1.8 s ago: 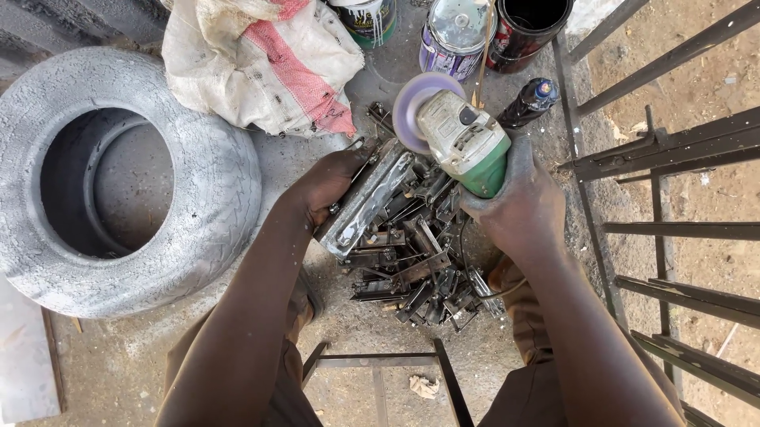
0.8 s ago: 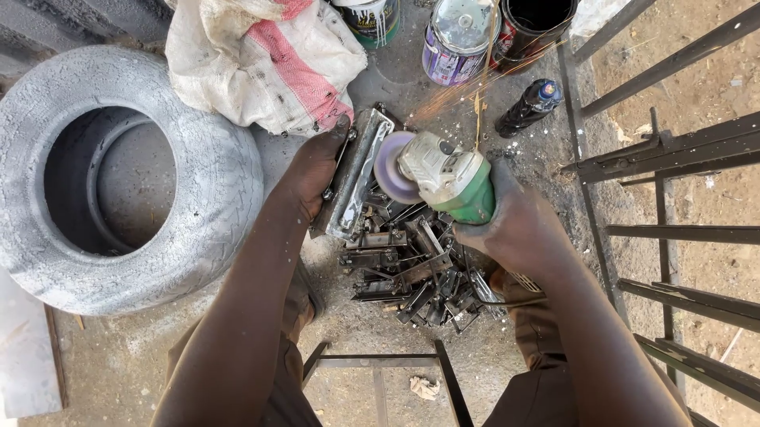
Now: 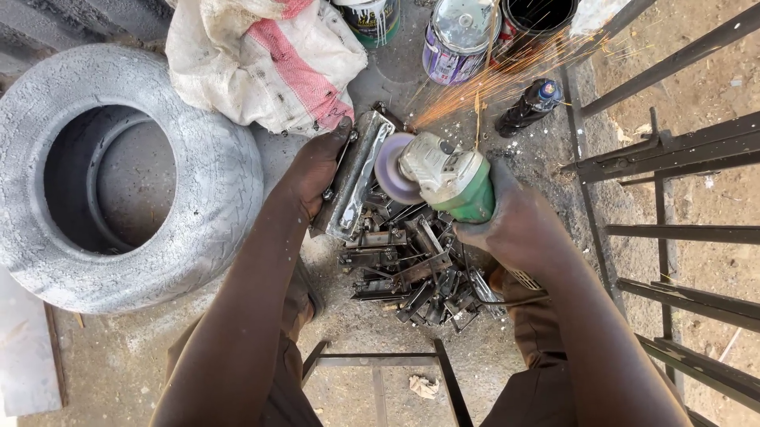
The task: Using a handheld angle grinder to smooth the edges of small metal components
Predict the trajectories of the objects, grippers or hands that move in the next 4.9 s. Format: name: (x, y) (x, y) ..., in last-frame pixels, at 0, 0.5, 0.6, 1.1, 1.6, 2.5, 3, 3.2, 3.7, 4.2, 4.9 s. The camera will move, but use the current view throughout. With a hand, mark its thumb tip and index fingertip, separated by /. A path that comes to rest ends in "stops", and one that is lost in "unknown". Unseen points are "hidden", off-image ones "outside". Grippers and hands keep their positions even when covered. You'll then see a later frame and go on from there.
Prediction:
green angle grinder: (456, 183) (455, 184) (458, 179) (461, 175) (460, 175) (428, 180) (413, 197) (413, 175) (411, 174) (439, 176) (457, 180)
welded metal latch with shiny seam: (355, 174) (353, 175) (355, 175) (355, 175) (360, 172) (342, 165) (335, 163) (326, 167) (122, 196) (140, 168) (140, 168)
rusty welded metal latch: (376, 240) (376, 240) (376, 240) (376, 240) (376, 240) (376, 240) (376, 240) (376, 240) (376, 240) (361, 229) (302, 195)
left hand: (356, 120)/(365, 148) (355, 122)/(361, 148) (356, 121)/(361, 150) (351, 117)/(360, 147) (359, 118)/(365, 147) (325, 122)/(349, 138) (335, 142)/(348, 142) (328, 144)/(338, 145) (158, 158)/(158, 149) (355, 237)/(357, 234) (265, 148)/(315, 147)
right hand: (457, 221)/(474, 182) (455, 224)/(469, 184) (467, 218)/(474, 175) (458, 219)/(488, 174) (452, 219)/(483, 176) (422, 220)/(444, 173) (414, 236)/(429, 183) (403, 220)/(432, 174) (387, 207)/(412, 165) (389, 209)/(430, 170) (430, 204)/(435, 196)

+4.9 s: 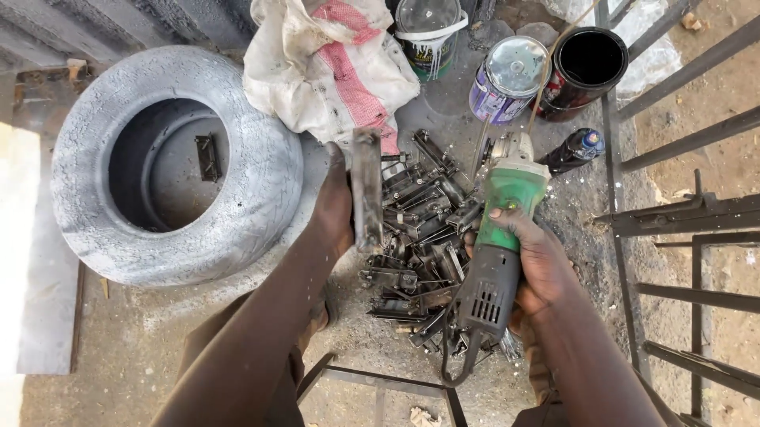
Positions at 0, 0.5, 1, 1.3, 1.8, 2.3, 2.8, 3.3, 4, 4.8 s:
green angle grinder: (513, 199) (499, 195) (469, 210) (456, 223) (456, 211) (461, 211) (480, 205) (451, 215) (442, 213) (442, 211)
rusty welded metal latch: (367, 190) (382, 172) (395, 176) (391, 172) (385, 174) (390, 169) (403, 174) (379, 175) (369, 176) (371, 184)
left hand: (341, 142)/(379, 152) (386, 141)/(383, 159) (390, 135)/(403, 150) (376, 136)/(394, 154) (370, 142)/(387, 158) (370, 138)/(384, 144) (385, 144)/(402, 164) (370, 138)/(388, 152) (371, 154)/(383, 161) (366, 159)/(376, 168)
right hand: (484, 217)/(487, 213) (461, 228)/(491, 208) (435, 245)/(466, 208) (427, 259)/(455, 217) (427, 247)/(456, 215) (425, 237)/(459, 215) (446, 229)/(478, 215) (426, 258)/(448, 218) (429, 260)/(451, 213) (435, 255)/(452, 206)

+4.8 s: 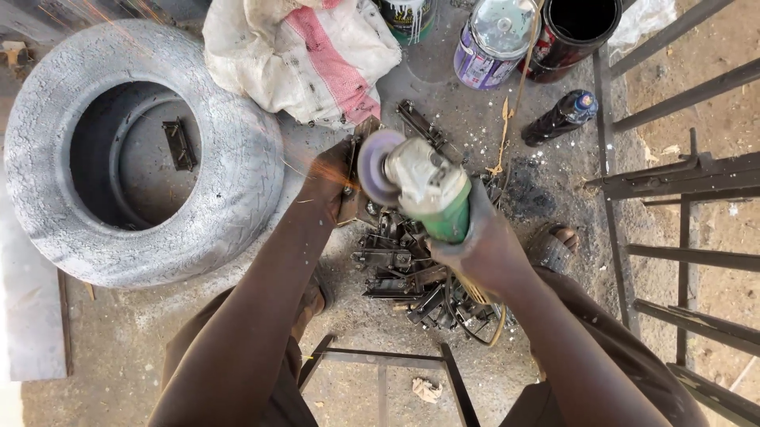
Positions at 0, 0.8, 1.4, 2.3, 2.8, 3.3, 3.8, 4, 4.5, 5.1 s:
green angle grinder: (437, 199) (437, 206) (439, 202) (449, 194) (443, 202) (440, 201) (440, 203) (430, 211) (423, 228) (428, 224)
rusty welded metal latch: (357, 172) (356, 175) (355, 174) (357, 165) (357, 169) (344, 156) (313, 126) (321, 130) (312, 126) (313, 125)
left hand: (350, 143)/(362, 152) (336, 185)/(347, 190) (331, 189)/(343, 193) (316, 192)/(331, 195) (323, 139)/(340, 144) (321, 123)/(339, 133) (271, 85)/(313, 105) (283, 84)/(332, 99) (268, 86)/(309, 92) (272, 87)/(307, 89)
right hand: (432, 247)/(446, 193) (436, 252)/(454, 195) (428, 249)/(454, 191) (444, 236)/(462, 183) (432, 242)/(456, 183) (436, 243)/(457, 188) (424, 246)/(442, 199) (416, 253)/(430, 197) (419, 277)/(430, 204) (423, 280)/(432, 210)

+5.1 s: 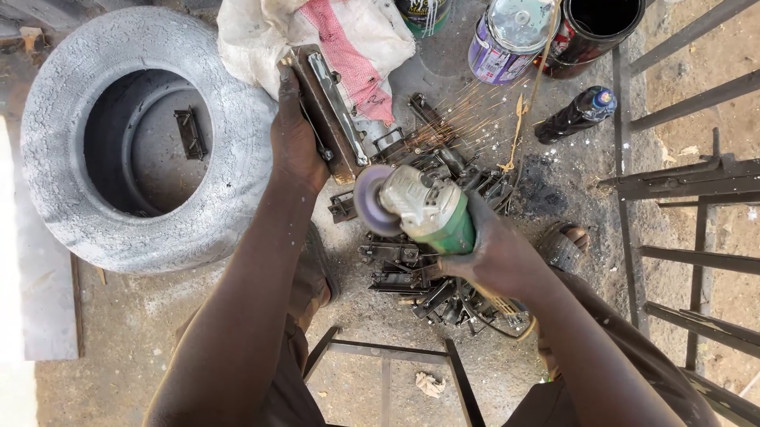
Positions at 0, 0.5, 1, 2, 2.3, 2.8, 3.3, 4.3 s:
green angle grinder: (441, 218) (458, 196) (462, 184) (517, 161) (501, 165) (497, 176) (467, 185) (471, 185)
rusty welded metal latch: (328, 114) (344, 122) (377, 149) (399, 179) (396, 172) (385, 120) (368, 122) (351, 119)
left hand: (288, 74)/(322, 77) (306, 87)/(338, 98) (351, 109)/(384, 116) (378, 127)/(392, 148) (383, 119)/(403, 144) (358, 98)/(375, 105) (352, 116)/(354, 118) (324, 106)/(331, 104)
right hand: (434, 274)/(445, 204) (446, 240)/(467, 189) (448, 233)/(473, 184) (498, 212)/(536, 166) (480, 215)/(517, 171) (463, 210)/(492, 176) (460, 227)/(488, 193) (465, 226)/(493, 195)

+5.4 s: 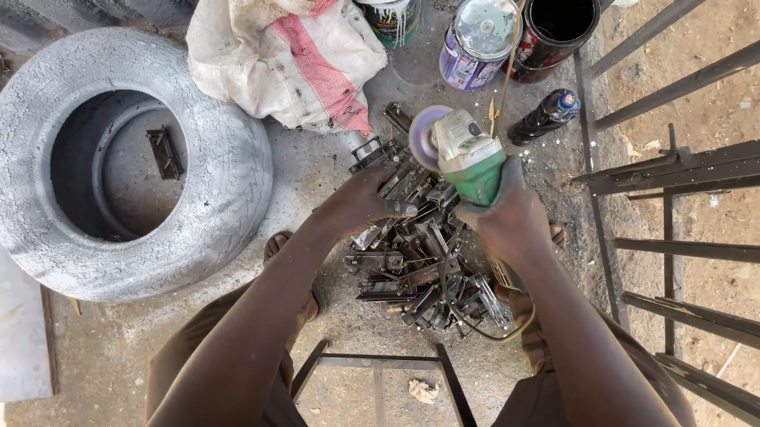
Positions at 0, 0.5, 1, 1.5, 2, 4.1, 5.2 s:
green angle grinder: (471, 164) (504, 156) (484, 159) (453, 185) (453, 187) (525, 159) (442, 180)
rusty welded metal latch: (398, 190) (377, 189) (390, 165) (379, 148) (375, 140) (406, 243) (344, 139)
left hand: (408, 206)/(398, 183) (391, 161)/(382, 163) (379, 144)/(379, 150) (329, 109)/(373, 126) (317, 112)/(371, 123) (411, 270)/(403, 264) (305, 111)/(333, 120)
right hand: (457, 209)/(488, 180) (483, 197)/(519, 170) (461, 203)/(494, 171) (446, 228)/(467, 191) (452, 230)/(470, 195) (483, 193)/(518, 166) (423, 227)/(455, 188)

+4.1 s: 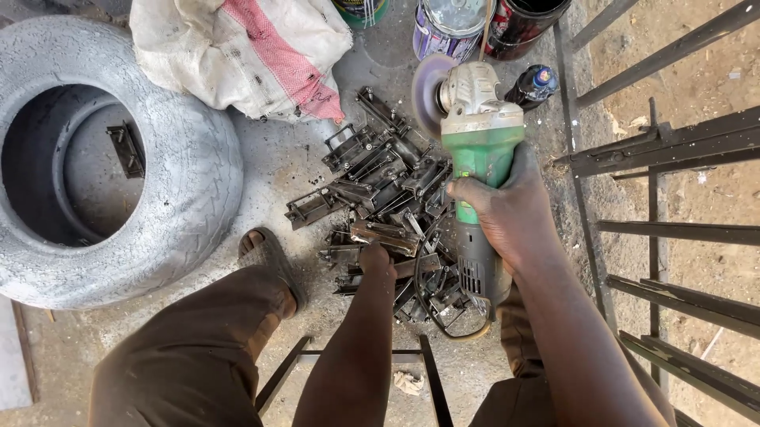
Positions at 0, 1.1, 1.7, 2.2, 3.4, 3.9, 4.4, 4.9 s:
green angle grinder: (482, 148) (397, 174) (396, 181) (406, 183) (434, 148) (412, 188) (400, 183) (399, 186)
rusty welded metal latch: (385, 237) (292, 132) (303, 139) (306, 137) (357, 184) (316, 142) (308, 140) (318, 151)
left hand: (390, 264)/(383, 259) (242, 103)/(281, 111) (264, 115)/(282, 111) (266, 108)/(289, 105) (346, 137)/(350, 138) (288, 102)/(312, 103) (282, 95)/(303, 99) (301, 108)/(318, 110)
right hand: (437, 188)/(477, 156) (376, 227)/(412, 182) (386, 227)/(417, 189) (403, 231)/(430, 181) (418, 200)/(453, 150) (396, 244)/(422, 190) (384, 244)/(401, 185) (379, 245)/(401, 187)

